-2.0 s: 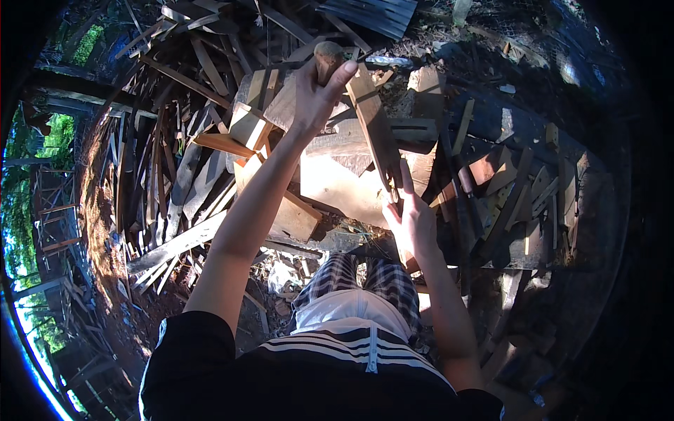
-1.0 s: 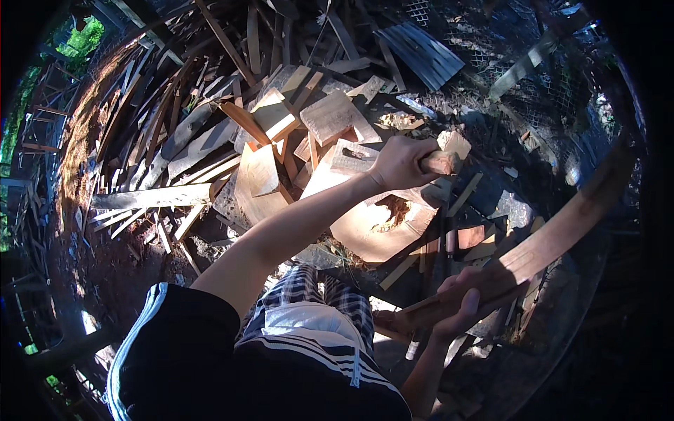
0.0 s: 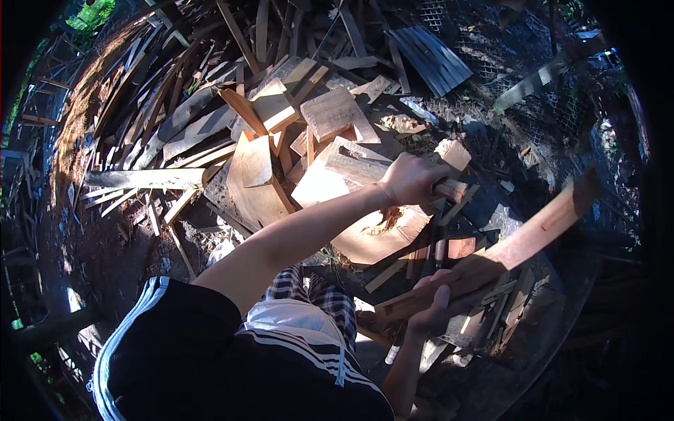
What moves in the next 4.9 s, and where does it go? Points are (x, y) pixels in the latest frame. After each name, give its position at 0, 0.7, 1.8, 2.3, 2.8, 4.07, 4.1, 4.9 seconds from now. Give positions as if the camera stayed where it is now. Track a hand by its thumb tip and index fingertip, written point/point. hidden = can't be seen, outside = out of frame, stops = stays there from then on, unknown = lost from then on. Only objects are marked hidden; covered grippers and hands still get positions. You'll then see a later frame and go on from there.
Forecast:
long wooden beam with mortise slots: (487, 263) (415, 199) (412, 206) (411, 212) (450, 231) (415, 207) stops
try square with thick wooden handle: (449, 189) (414, 233) (390, 106) (441, 160) (435, 154) (387, 108) (370, 100) (379, 78)
left hand: (440, 195)/(439, 177) (408, 224)/(413, 216) (415, 124)/(395, 112) (431, 169)/(432, 154) (432, 160)/(428, 146) (404, 125)/(396, 115) (389, 108)/(378, 98) (395, 89)/(378, 78)
right hand: (434, 280)/(474, 263) (393, 243)/(427, 219) (392, 240)/(429, 215) (399, 240)/(432, 216) (435, 270)/(475, 237) (397, 244)/(430, 214) (397, 244)/(430, 214) (392, 238)/(426, 213)

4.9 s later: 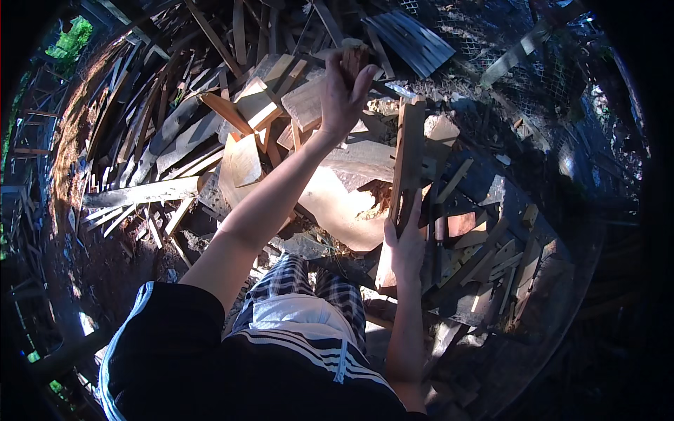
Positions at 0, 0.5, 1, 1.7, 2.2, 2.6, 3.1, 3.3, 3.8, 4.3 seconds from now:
long wooden beam with mortise slots: (405, 184) (405, 184) (443, 182) (461, 165) (401, 178) (402, 178) (400, 197) (401, 193) (413, 197) (488, 237)
try square with thick wooden handle: (353, 60) (361, 55) (384, 65) (407, 94) (426, 125) (388, 77) (429, 174) (431, 159) (433, 168) (434, 153)
left hand: (370, 68)/(352, 60) (382, 65)/(357, 50) (392, 78)/(376, 59) (411, 107)/(402, 87) (421, 139)/(427, 119) (403, 107)/(385, 102) (426, 183)/(424, 159) (430, 174)/(427, 150) (428, 176)/(430, 153) (436, 163)/(429, 146)
right hand: (388, 220)/(420, 191) (388, 223)/(420, 193) (434, 205)/(467, 171) (453, 188)/(484, 151) (385, 212)/(420, 180) (384, 211)/(421, 182) (385, 208)/(418, 185) (386, 208)/(421, 182) (408, 212)/(439, 191) (443, 262)/(466, 236)

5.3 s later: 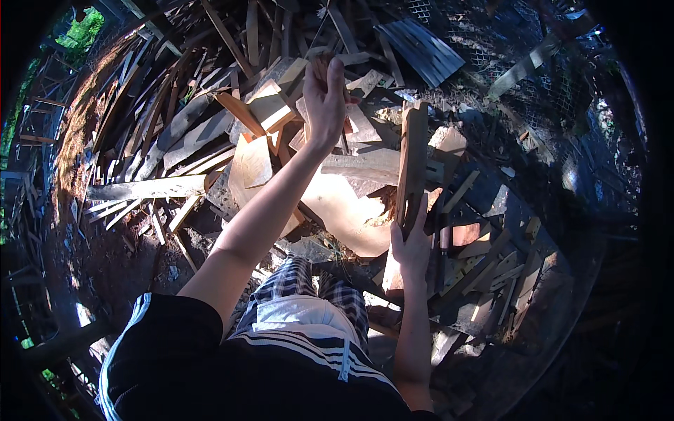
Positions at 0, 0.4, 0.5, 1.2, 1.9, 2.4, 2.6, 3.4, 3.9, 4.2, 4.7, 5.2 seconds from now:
long wooden beam with mortise slots: (411, 187) (410, 189) (410, 188) (444, 187) (447, 145) (409, 189) (408, 187) (406, 199) (480, 228) (463, 224) (443, 209) (458, 223)
try square with thick wooden handle: (322, 68) (352, 67) (354, 68) (388, 70) (382, 71) (417, 114) (414, 110) (434, 175) (442, 174) (440, 176) (430, 162) (444, 164)
left hand: (339, 60)/(337, 68) (375, 67)/(359, 67) (380, 68)/(360, 67) (409, 78)/(382, 66) (400, 81)/(381, 71) (422, 138)/(413, 135) (420, 140)/(406, 138) (431, 190)/(430, 164) (437, 176)/(439, 163) (437, 177)/(438, 163) (435, 169)/(435, 159) (434, 168)/(433, 154)
right hand: (395, 225)/(427, 198) (392, 224)/(426, 198) (391, 224)/(426, 198) (438, 209)/(466, 176) (443, 173)/(471, 127) (393, 218)/(427, 190) (389, 215)/(425, 190) (393, 213)/(426, 191) (448, 257)/(471, 233) (426, 274)/(469, 241) (427, 267)/(460, 236) (432, 248)/(469, 225)

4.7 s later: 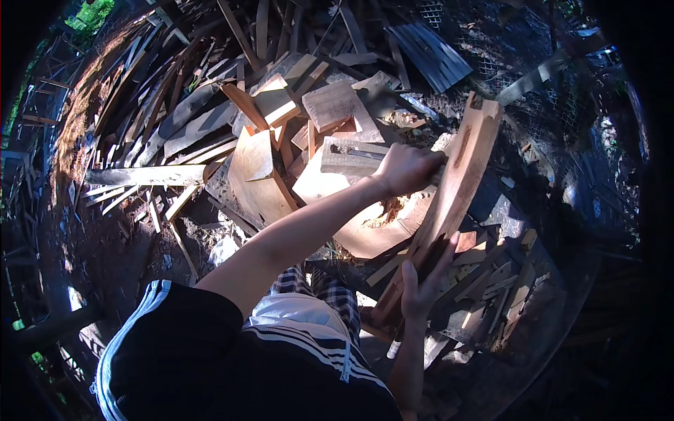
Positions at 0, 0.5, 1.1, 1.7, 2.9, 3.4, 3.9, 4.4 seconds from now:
long wooden beam with mortise slots: (444, 216) (457, 231) (409, 193) (410, 193) (480, 165) (432, 182) (408, 192) (406, 197)
try square with thick wooden handle: (434, 168) (448, 171) (372, 80) (363, 67) (379, 93) (347, 62) (406, 97) (427, 118)
left hand: (439, 176)/(440, 165) (438, 174)/(438, 161) (382, 84)/(367, 68) (381, 72)/(359, 59) (399, 100)/(378, 93) (369, 65)/(353, 59) (421, 112)/(403, 109) (438, 142)/(421, 116)
right hand: (424, 273)/(458, 244) (431, 255)/(468, 233) (392, 229)/(426, 199) (391, 228)/(426, 200) (438, 219)/(507, 176) (417, 218)/(453, 186) (388, 227)/(424, 204) (385, 227)/(424, 205)

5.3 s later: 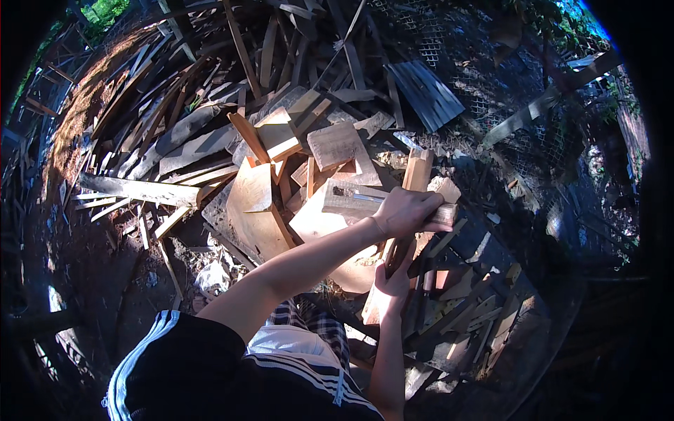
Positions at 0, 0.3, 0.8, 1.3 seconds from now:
long wooden beam with mortise slots: (398, 242) (400, 242) (400, 242) (417, 246)
left hand: (446, 230)/(433, 204) (446, 229)/(436, 203) (430, 227)/(440, 203) (431, 209)/(429, 195)
right hand: (382, 265)/(418, 244) (383, 265)/(418, 244) (381, 264)/(416, 243) (405, 268)/(435, 249)

